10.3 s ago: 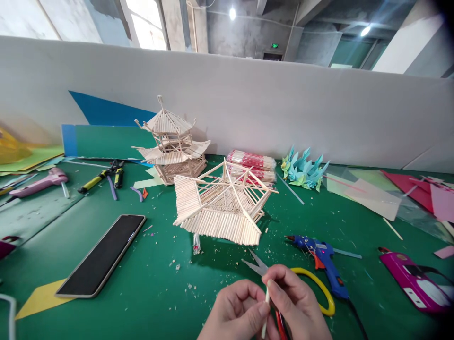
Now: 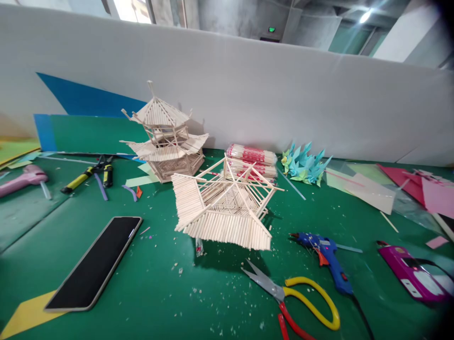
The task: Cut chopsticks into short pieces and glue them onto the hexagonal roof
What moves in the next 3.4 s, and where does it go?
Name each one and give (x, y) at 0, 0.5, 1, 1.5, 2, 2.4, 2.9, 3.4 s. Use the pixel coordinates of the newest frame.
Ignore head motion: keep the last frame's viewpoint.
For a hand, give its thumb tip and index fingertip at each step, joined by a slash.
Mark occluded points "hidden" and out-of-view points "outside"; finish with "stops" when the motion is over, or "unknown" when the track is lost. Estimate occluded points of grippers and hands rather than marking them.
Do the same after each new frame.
short wooden chopstick piece: hidden hidden (231, 319) (242, 278) (248, 276) (250, 278) (252, 279) (256, 280)
short wooden chopstick piece: hidden hidden hidden (262, 275) (254, 280) (253, 277) (255, 277) (259, 279)

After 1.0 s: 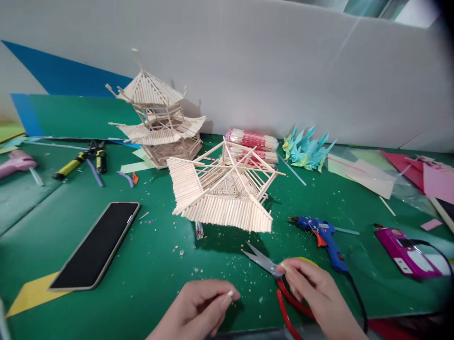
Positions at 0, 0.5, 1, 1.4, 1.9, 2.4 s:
short wooden chopstick piece: (231, 295) (241, 258) (247, 256) (249, 258) (251, 259) (255, 260)
short wooden chopstick piece: hidden (261, 255) (253, 260) (251, 257) (254, 257) (258, 259)
left hand: (235, 287)/(240, 302) (243, 259)/(250, 270) (252, 259)/(257, 274) (252, 258)/(257, 275) (255, 262)/(261, 267) (259, 262)/(265, 274)
right hand: (282, 272)/(276, 285) (262, 258)/(257, 264) (252, 260)/(251, 270) (250, 255)/(252, 268) (253, 259)/(247, 254) (258, 260)/(254, 259)

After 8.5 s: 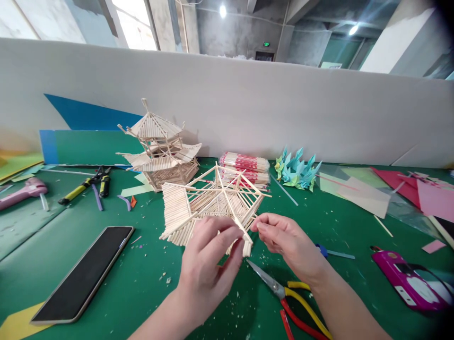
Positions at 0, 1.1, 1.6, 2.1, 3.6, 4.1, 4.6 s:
short wooden chopstick piece: (249, 238) hidden hidden (232, 286) (236, 285) stops

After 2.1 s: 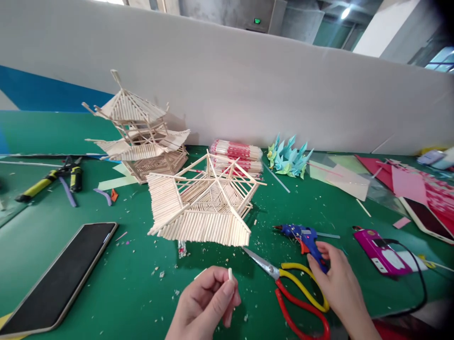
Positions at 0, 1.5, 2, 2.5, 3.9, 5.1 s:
blue hot glue gun: (307, 239) hidden hidden hidden hidden (317, 228)

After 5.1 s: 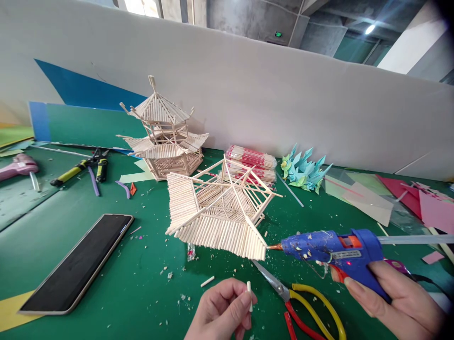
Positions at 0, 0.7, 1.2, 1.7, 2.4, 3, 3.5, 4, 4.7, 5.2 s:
blue hot glue gun: (342, 252) (335, 246) (340, 253) (315, 250) stops
short wooden chopstick piece: hidden hidden hidden (253, 302) (269, 287) (276, 254) (271, 250) stops
right hand: (342, 282)/(333, 273) (336, 275)/(321, 249) (343, 280)/(328, 262) (318, 260)/(319, 254) (277, 303)/(273, 294) (282, 267)/(282, 257) (277, 261)/(275, 253) (276, 260)/(274, 254) (276, 259)/(272, 252) (275, 259)/(274, 245)

